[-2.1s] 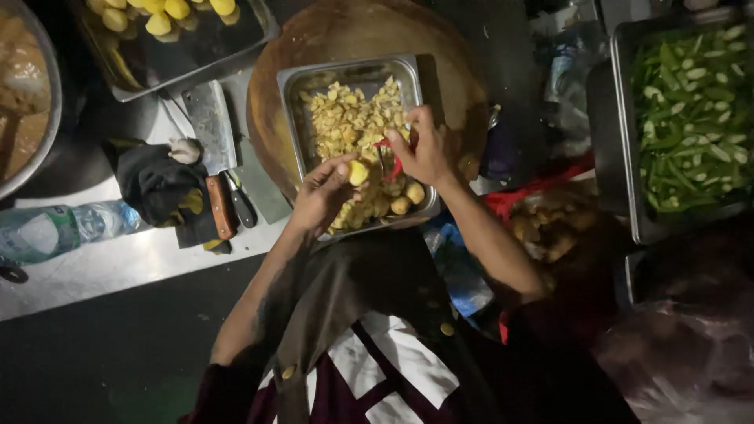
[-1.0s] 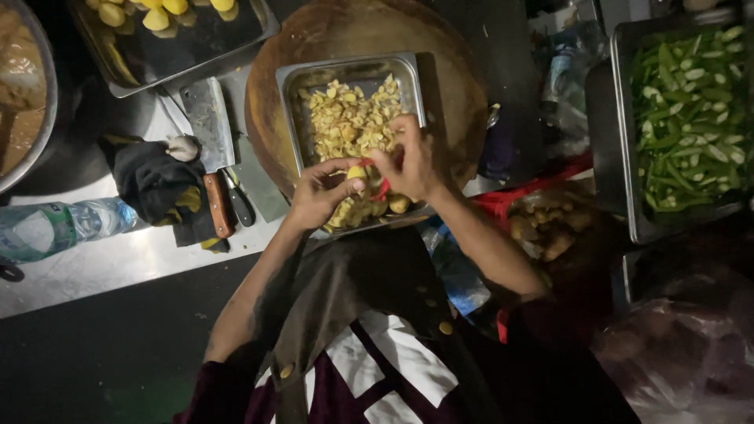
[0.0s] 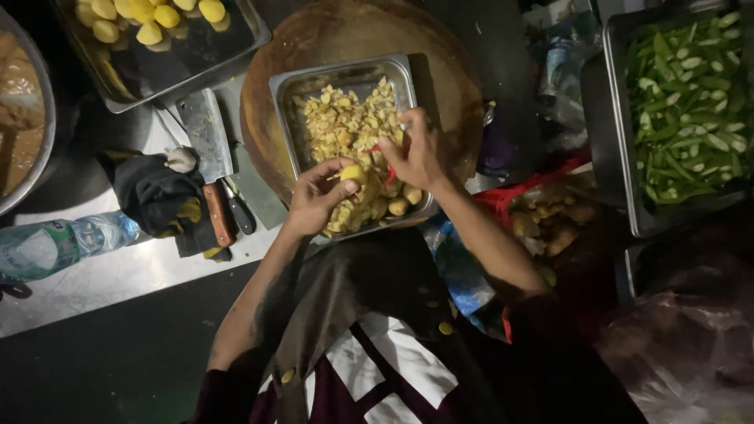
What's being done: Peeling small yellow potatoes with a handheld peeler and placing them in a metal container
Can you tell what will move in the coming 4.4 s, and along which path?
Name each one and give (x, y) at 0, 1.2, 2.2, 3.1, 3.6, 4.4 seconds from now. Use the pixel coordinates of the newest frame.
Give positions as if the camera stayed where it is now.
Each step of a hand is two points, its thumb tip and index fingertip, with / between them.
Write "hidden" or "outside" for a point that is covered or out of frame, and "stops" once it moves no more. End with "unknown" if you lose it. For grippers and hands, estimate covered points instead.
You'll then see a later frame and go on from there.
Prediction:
red handheld peeler: (388, 164) (385, 162) (377, 163) (373, 157) (384, 175) (366, 179)
small yellow potato: (351, 174) (355, 167) (352, 164) (348, 157) (338, 167) (342, 178)
left hand: (355, 184)/(352, 163) (349, 173)/(352, 161) (352, 170)/(350, 159) (346, 162)/(338, 153) (342, 178)/(330, 154) (344, 186)/(341, 160)
right hand: (376, 141)/(392, 120) (381, 137)/(402, 117) (372, 142)/(393, 121) (371, 138)/(394, 122) (380, 146)/(381, 145) (355, 150)/(368, 133)

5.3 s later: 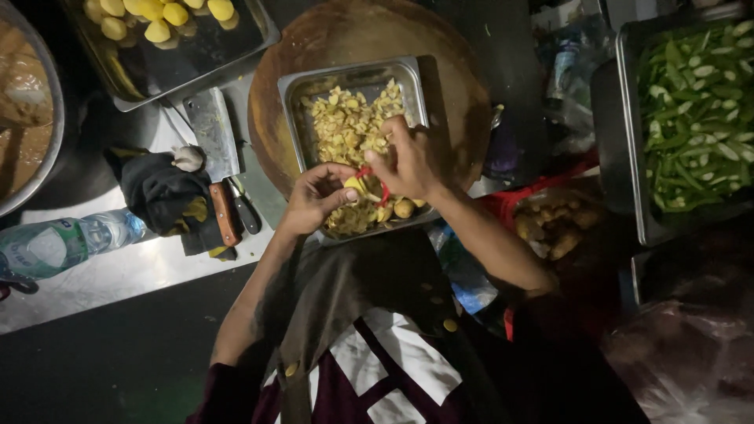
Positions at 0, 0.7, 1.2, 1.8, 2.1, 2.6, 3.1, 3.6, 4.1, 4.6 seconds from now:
red handheld peeler: (377, 183) (385, 178) (382, 187) (415, 169) (428, 170) (422, 170) (398, 174) (389, 160) (392, 169) (389, 177)
small yellow potato: (353, 185) (361, 185) (357, 191) (212, 46) hidden hidden hidden hidden hidden hidden
left hand: (355, 195)/(352, 172) (361, 194)/(359, 168) (360, 207)/(355, 164) (217, 38)/(210, 47) (296, 101)/(290, 47) (346, 136)/(350, 130) (355, 173)/(353, 158) (355, 187)/(355, 167) (359, 187)/(354, 148) (363, 189)/(360, 147)
right hand: (369, 154)/(381, 134) (376, 144)/(386, 128) (375, 158)/(385, 145) (410, 180)/(419, 184) (424, 182)/(433, 183) (418, 184)/(429, 173) (398, 158)/(414, 169) (383, 141)/(399, 130) (372, 145)/(383, 128) (382, 153)/(391, 134)

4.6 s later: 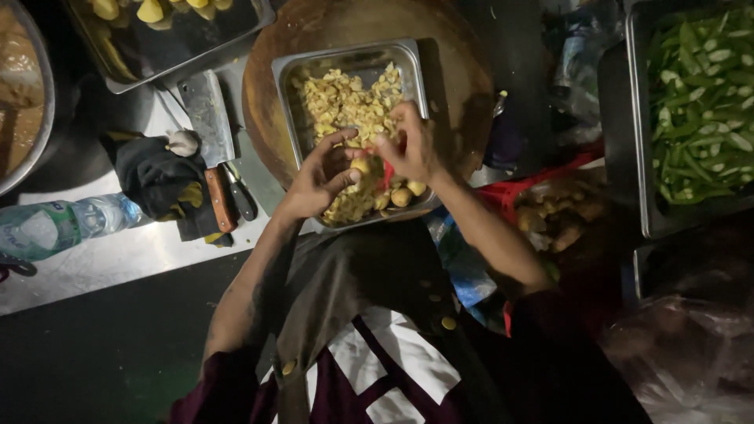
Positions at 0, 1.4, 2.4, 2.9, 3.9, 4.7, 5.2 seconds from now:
red handheld peeler: (384, 164) (382, 153) (372, 156) (385, 138) (390, 153) (395, 148) (381, 165)
small yellow potato: (359, 167) (352, 161) (347, 157) (353, 156) (359, 168) (354, 157) (355, 164)
left hand: (356, 176)/(353, 132) (358, 176)/(350, 150) (347, 151)/(351, 148) (353, 165)/(348, 144) (360, 186)/(348, 141) (354, 167)/(354, 143) (360, 170)/(361, 152)
right hand: (378, 139)/(387, 119) (380, 133)/(396, 108) (375, 137)/(394, 115) (391, 119)/(409, 102) (377, 132)/(393, 109) (392, 123)/(409, 106) (376, 144)/(394, 118)

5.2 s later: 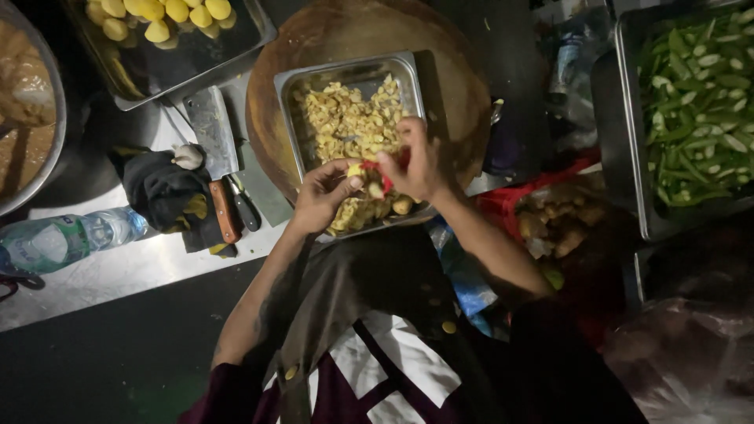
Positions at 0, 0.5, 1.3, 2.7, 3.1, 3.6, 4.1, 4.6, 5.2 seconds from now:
red handheld peeler: (382, 173) (395, 169) (390, 163) (390, 151) (386, 158) (381, 172) (386, 166) (377, 179) (386, 168)
right hand: (376, 153)/(394, 128) (383, 146)/(397, 122) (387, 140)/(398, 125) (383, 130)/(403, 110) (378, 137)/(401, 117) (372, 149)/(387, 128) (378, 145)/(396, 127) (362, 157)/(379, 129) (385, 146)/(400, 129)

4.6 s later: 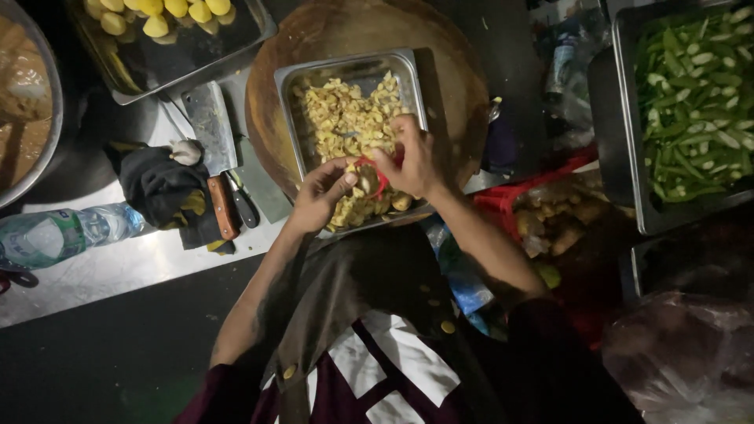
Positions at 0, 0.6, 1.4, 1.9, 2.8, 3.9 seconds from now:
red handheld peeler: (377, 173) (386, 162) (379, 167) (387, 149) (387, 153) (396, 144)
small yellow potato: (352, 172) (349, 164) (353, 168) (351, 164) (353, 167) (347, 158)
left hand: (356, 174)/(359, 158) (348, 169)/(348, 151) (358, 175)/(355, 148) (347, 170)/(348, 150) (352, 172)/(357, 156) (341, 162)/(351, 152)
right hand: (362, 151)/(380, 124) (386, 140)/(401, 123) (374, 141)/(387, 123) (390, 127)/(406, 110) (388, 135)/(405, 116) (399, 119)/(412, 105)

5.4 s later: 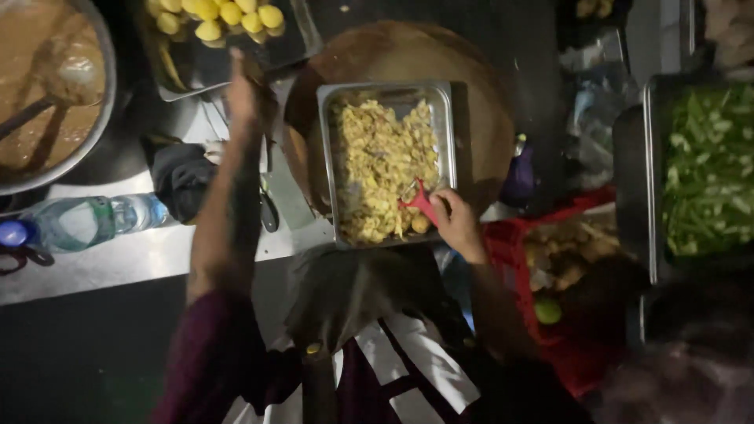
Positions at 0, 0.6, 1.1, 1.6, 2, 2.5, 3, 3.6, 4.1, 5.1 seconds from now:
red handheld peeler: (422, 201) (468, 196) (459, 188) (460, 190) (447, 183) (434, 165) (435, 157) (423, 153) (421, 161) (407, 166)
small yellow potato: hidden hidden hidden hidden (397, 203) (411, 188) (405, 182) (370, 177) (372, 173) (381, 183)
left hand: (264, 79)/(237, 47) (361, 165)/(380, 154) (368, 189)/(379, 163) (363, 204)/(355, 209) (398, 209)/(401, 192) (364, 198)/(361, 187) (398, 196)/(404, 177) (373, 184)/(368, 161) (373, 184)/(367, 155) (379, 187)/(382, 166)
right hand: (435, 198)/(432, 199) (451, 208)/(459, 203) (442, 198)/(450, 199) (447, 202)/(453, 200) (428, 196)/(432, 190) (418, 182)/(418, 173) (417, 167)/(426, 169) (417, 178)/(430, 154) (436, 165)/(432, 155) (407, 144)/(415, 138)

